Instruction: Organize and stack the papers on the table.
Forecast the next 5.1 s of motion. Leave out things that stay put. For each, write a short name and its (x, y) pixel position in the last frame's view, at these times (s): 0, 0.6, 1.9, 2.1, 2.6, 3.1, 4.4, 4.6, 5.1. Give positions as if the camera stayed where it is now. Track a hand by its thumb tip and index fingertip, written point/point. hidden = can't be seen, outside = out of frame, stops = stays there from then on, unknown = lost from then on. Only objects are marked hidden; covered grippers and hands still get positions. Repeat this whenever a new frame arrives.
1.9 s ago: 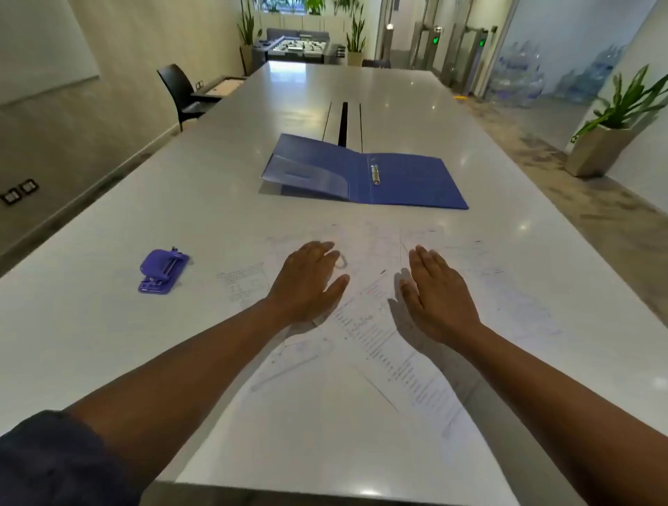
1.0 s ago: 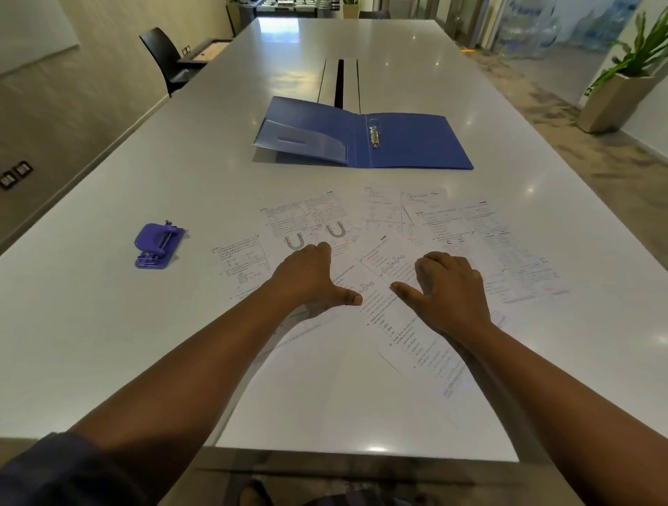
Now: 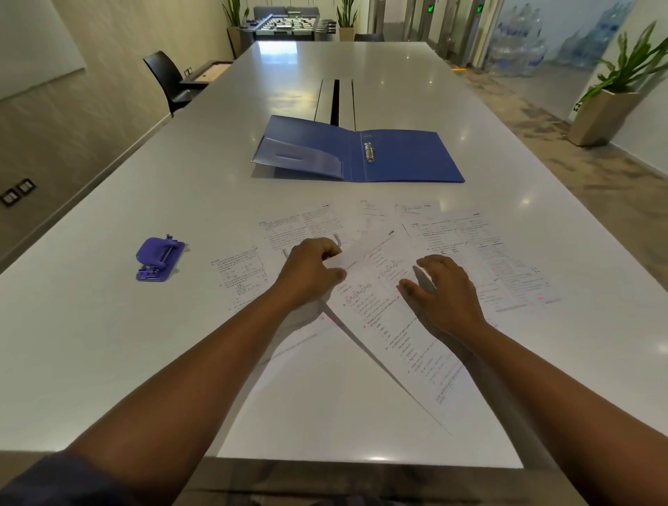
printed sheet with zigzag diagrams: (400, 313) (380, 263) (354, 273) (358, 272) (360, 275) (357, 272) (416, 203) (421, 202) (428, 161)
printed sheet with horseshoe diagrams: (308, 230) (308, 230) (308, 230) (308, 230) (265, 207) (262, 197) (269, 131) (301, 127) (330, 178)
left hand: (346, 275)/(342, 259) (314, 215)/(306, 209) (290, 257)/(267, 245) (290, 261)/(261, 229) (285, 256)/(262, 215) (276, 213)/(259, 197) (251, 55)/(243, 76) (245, 46)/(245, 57) (277, 131)/(279, 138)
right hand: (403, 280)/(418, 264) (427, 239)/(426, 254) (387, 245)/(389, 259) (388, 245)/(389, 260) (387, 246)/(382, 254) (388, 241)/(388, 258) (469, 181)/(454, 189) (463, 177)/(448, 180) (431, 182)/(411, 184)

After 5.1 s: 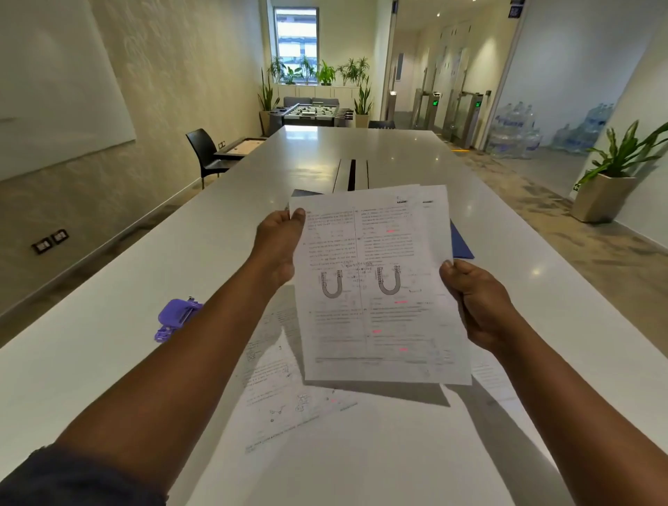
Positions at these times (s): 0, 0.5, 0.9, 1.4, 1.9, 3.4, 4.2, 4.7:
printed sheet with horseshoe diagrams: (363, 284) (369, 296) (385, 260) (386, 273) (388, 278) (376, 344) (359, 320) (341, 338)
printed sheet with tables: (488, 373) (488, 373) (488, 373) (488, 373) (488, 373) (497, 345) (460, 304) (410, 288)
left hand: (304, 212)/(305, 218) (316, 218)/(307, 222) (344, 234)/(341, 220) (343, 262)/(340, 251) (351, 269)/(349, 258) (340, 327)/(339, 323) (342, 304)/(340, 296) (358, 272)/(366, 268)
right hand: (444, 264)/(425, 264) (419, 273)/(407, 267) (438, 257)/(429, 246) (420, 288)/(416, 273) (412, 303)/(412, 286) (529, 358)/(560, 350) (524, 309)/(523, 319) (461, 295)/(468, 301)

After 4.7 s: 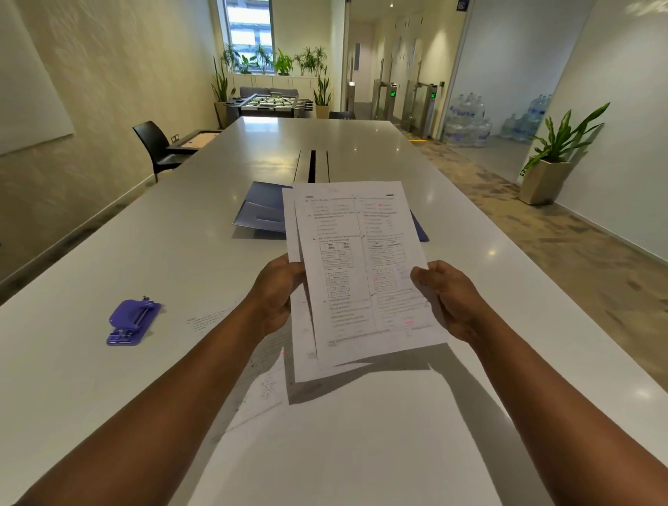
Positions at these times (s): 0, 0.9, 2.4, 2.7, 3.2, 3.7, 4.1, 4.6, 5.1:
printed sheet with tables: (363, 269) (357, 252) (406, 309) (406, 312) (405, 310) (405, 308) (406, 308) (406, 303) (400, 296)
printed sheet with chemical structures: (380, 274) (380, 274) (380, 274) (344, 299) (346, 298) (341, 294) (329, 267) (298, 247) (307, 277)
left hand: (315, 259)/(323, 254) (308, 239)/(305, 234) (328, 302)/(324, 295) (331, 299)/(329, 298) (342, 286)/(342, 296) (329, 281)/(326, 291) (308, 235)/(291, 257) (281, 200)/(284, 218) (267, 240)/(272, 257)
right hand: (413, 274)/(419, 279) (395, 272)/(392, 250) (443, 320)/(439, 321) (439, 317)/(435, 318) (435, 315)/(433, 314) (435, 313)/(432, 309) (435, 313)/(432, 305) (433, 311)/(430, 303) (414, 297)/(409, 292)

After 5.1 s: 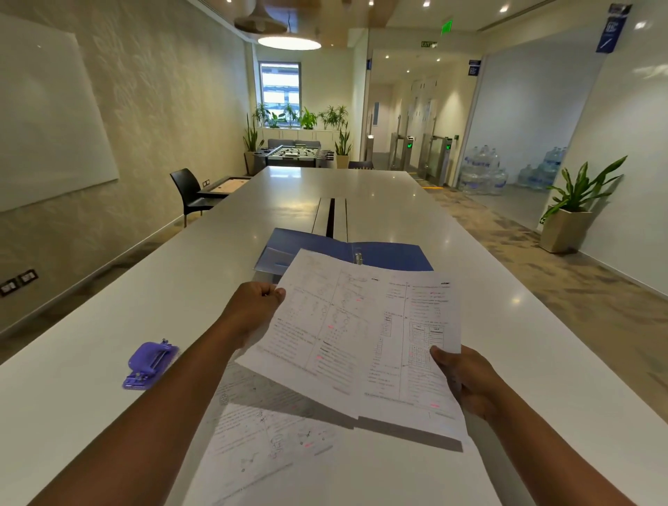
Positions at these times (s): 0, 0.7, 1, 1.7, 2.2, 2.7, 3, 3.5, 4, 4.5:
printed sheet with tables: (415, 353) (427, 300) (426, 292) hidden hidden hidden hidden hidden hidden hidden
printed sheet with chemical structures: (322, 329) (360, 326) (359, 326) (361, 305) (365, 305) (371, 312) (371, 317) (374, 309) (375, 313) (350, 341)
left hand: (285, 290)/(288, 306) (321, 322)/(322, 326) (320, 324)/(323, 324) (324, 298)/(318, 281) (326, 291)/(319, 274) (327, 291)/(321, 276) (334, 308)/(327, 293) (324, 292)/(327, 291) (331, 305)/(334, 300) (286, 310)/(280, 311)
right hand: (430, 353)/(425, 347) (419, 326)/(399, 329) (412, 319)/(394, 320) (403, 332)/(400, 310) (408, 321)/(405, 305) (406, 323)/(401, 309) (402, 335)/(397, 320) (400, 328)/(398, 312) (397, 334)/(395, 319) (377, 335)/(375, 328)

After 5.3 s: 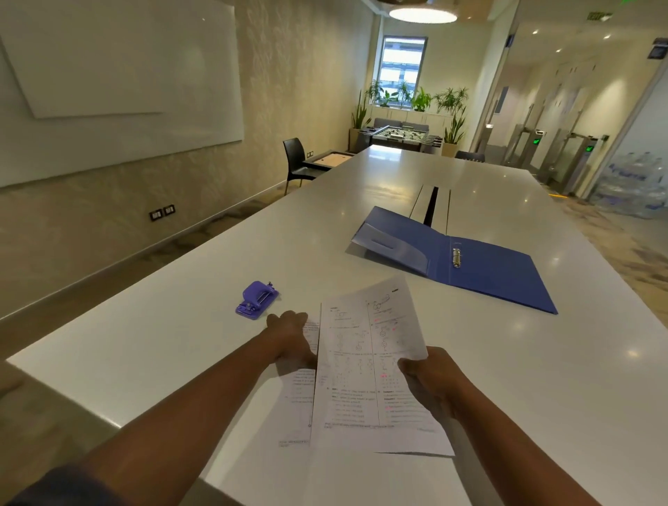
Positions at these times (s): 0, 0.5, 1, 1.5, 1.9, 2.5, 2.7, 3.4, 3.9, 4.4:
printed sheet with chemical structures: (373, 367) (374, 366) (378, 365) (399, 354) (432, 377) (525, 293) (524, 287) hidden hidden hidden
printed sheet with dense text and small diagrams: (296, 388) (298, 387) (303, 370) (321, 312) (419, 242) (419, 312) (423, 319) (458, 314) (461, 305) (465, 313)
left hand: (325, 365)/(303, 326) (321, 365)/(302, 314) (326, 327)/(290, 290) (351, 263)/(339, 234) (383, 196)/(388, 184) (386, 253)/(381, 260) (391, 258)/(387, 263) (420, 273)/(414, 254) (411, 257)/(413, 252) (413, 276)/(417, 276)
right hand: (410, 374)/(405, 373) (404, 371)/(397, 365) (406, 369)/(399, 362) (423, 362)/(419, 348) (465, 344)/(461, 339) (500, 318)/(486, 313) (506, 313)/(483, 311) (502, 314)/(501, 301) (499, 326)/(498, 305) (488, 339)/(487, 322)

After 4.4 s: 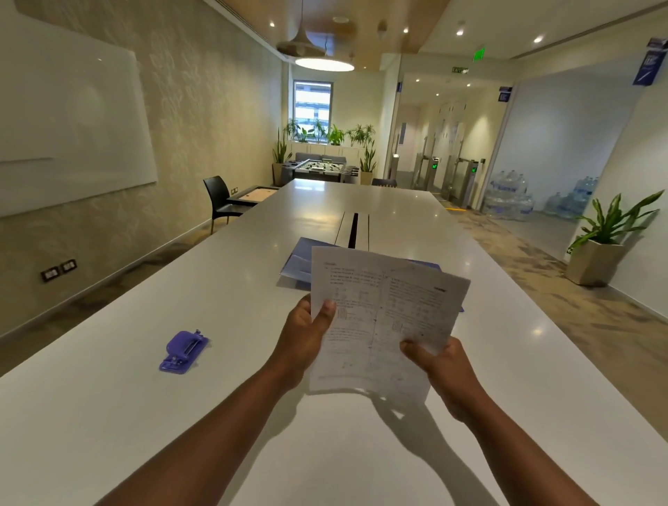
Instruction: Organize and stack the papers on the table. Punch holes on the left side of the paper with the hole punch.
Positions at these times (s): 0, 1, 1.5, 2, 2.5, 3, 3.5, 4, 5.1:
purple hole punch: (184, 352) (184, 352) (184, 352) (184, 352) (184, 352) (184, 352) (184, 352) (160, 325) (380, 344)
printed sheet with dense text and small diagrams: (380, 326) (388, 334) (386, 335) (387, 329) (377, 333) (354, 356) (312, 357) (254, 357) (428, 370)
left hand: (332, 300)/(337, 299) (347, 333)/(346, 322) (347, 333)/(346, 322) (347, 331)/(348, 321) (340, 324)/(341, 319) (307, 342)/(298, 334) (204, 328)/(200, 323) (177, 334)/(176, 346) (357, 344)/(354, 353)
right hand: (403, 345)/(400, 329) (405, 363)/(404, 341) (403, 363)/(402, 341) (403, 358)/(401, 337) (405, 339)/(397, 333) (380, 358)/(374, 349) (336, 358)/(329, 349) (277, 358)/(270, 349) (457, 375)/(451, 367)

